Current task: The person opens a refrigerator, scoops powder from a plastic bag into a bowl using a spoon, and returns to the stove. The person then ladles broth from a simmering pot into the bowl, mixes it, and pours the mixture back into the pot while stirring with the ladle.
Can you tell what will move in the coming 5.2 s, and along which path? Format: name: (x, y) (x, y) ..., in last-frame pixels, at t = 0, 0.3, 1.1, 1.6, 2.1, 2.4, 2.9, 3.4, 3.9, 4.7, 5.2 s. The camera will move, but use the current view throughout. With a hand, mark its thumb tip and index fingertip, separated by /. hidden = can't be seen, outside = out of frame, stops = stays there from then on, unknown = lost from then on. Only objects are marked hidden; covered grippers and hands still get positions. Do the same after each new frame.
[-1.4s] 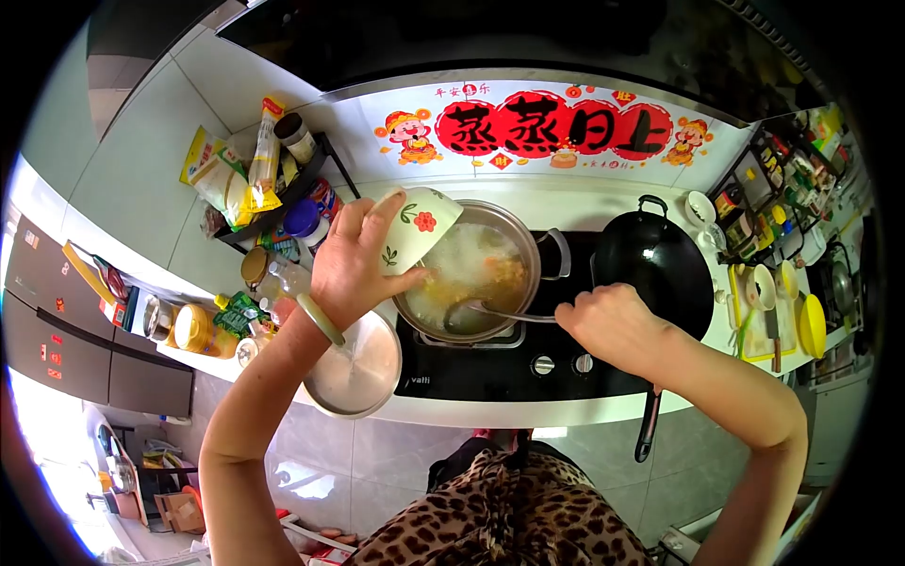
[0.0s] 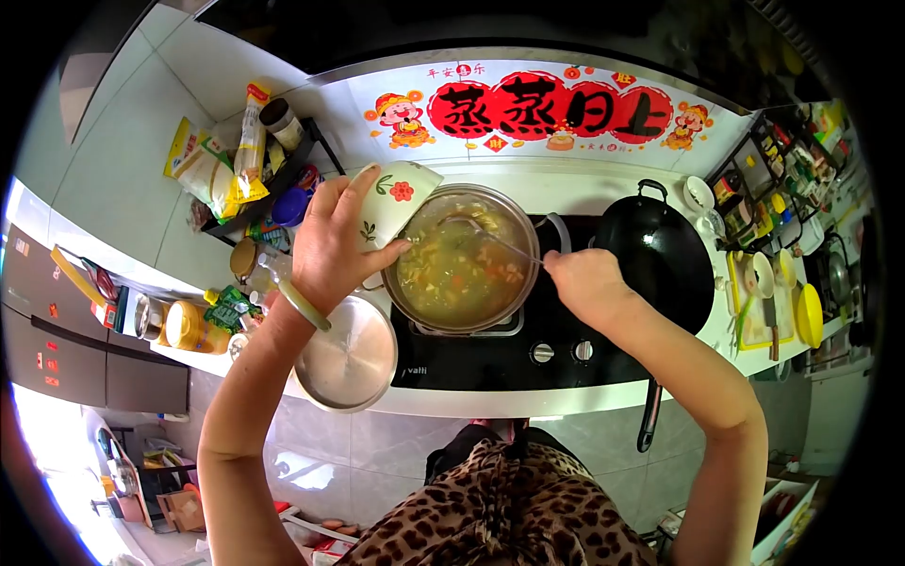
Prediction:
white bowl with red flower pattern: (393, 204) (391, 206) (394, 207) (402, 208) (405, 223) (420, 234) (432, 251) (422, 246) (452, 220) (431, 220) (429, 221)
long steel ladle: (506, 245) (525, 271) (534, 280) (523, 278) (539, 292) (541, 268) (518, 234) (566, 265) (578, 309) (519, 271) (508, 312)
left hand: (392, 247)/(377, 169) (398, 247)/(376, 173) (395, 248)/(378, 175) (412, 246)/(384, 179) (421, 241)/(386, 190) (397, 223)/(387, 226) (379, 241)/(408, 233) (421, 226)/(395, 215) (441, 252)/(449, 183) (425, 260)/(421, 185) (422, 258)/(424, 187)
right hand: (561, 273)/(562, 270) (575, 297)/(584, 308) (604, 318)/(600, 337) (578, 312)/(582, 317) (603, 320)/(596, 340) (627, 308)/(615, 333) (620, 316)/(622, 321) (625, 333)/(628, 338) (624, 345)/(628, 341) (556, 294)/(559, 295) (550, 332)/(552, 330)

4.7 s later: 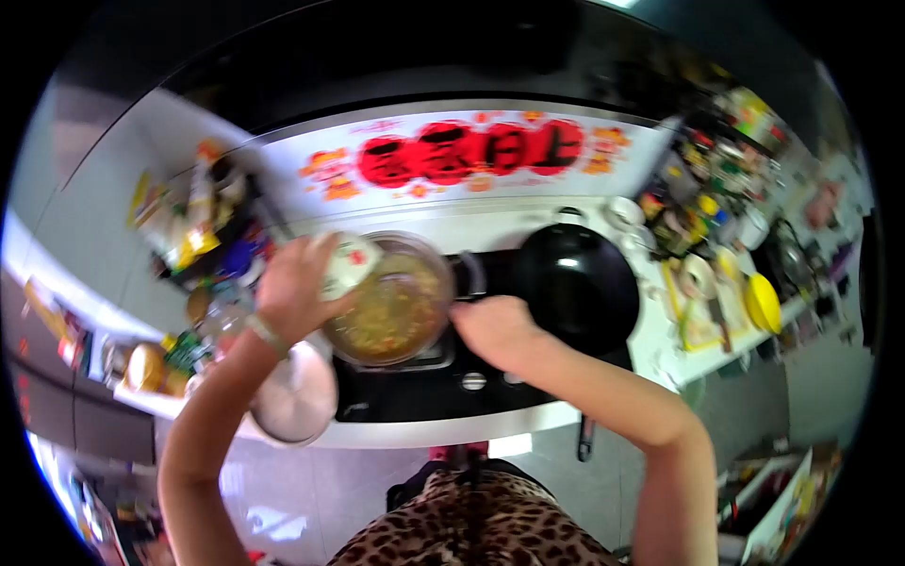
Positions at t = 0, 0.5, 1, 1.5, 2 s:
white bowl with red flower pattern: (344, 265) (343, 266) (341, 263) (334, 257) (329, 251)
long steel ladle: (430, 304) (419, 341) (455, 313) (411, 345) (442, 315)
left hand: (343, 299)/(332, 234) (341, 298)/(335, 237) (344, 295)/(334, 235) (340, 287)/(327, 229) (335, 280)/(323, 225)
right hand: (465, 322)/(470, 323) (461, 356)/(464, 354) (492, 335)/(499, 337) (451, 354)/(450, 371) (503, 353)/(501, 363)

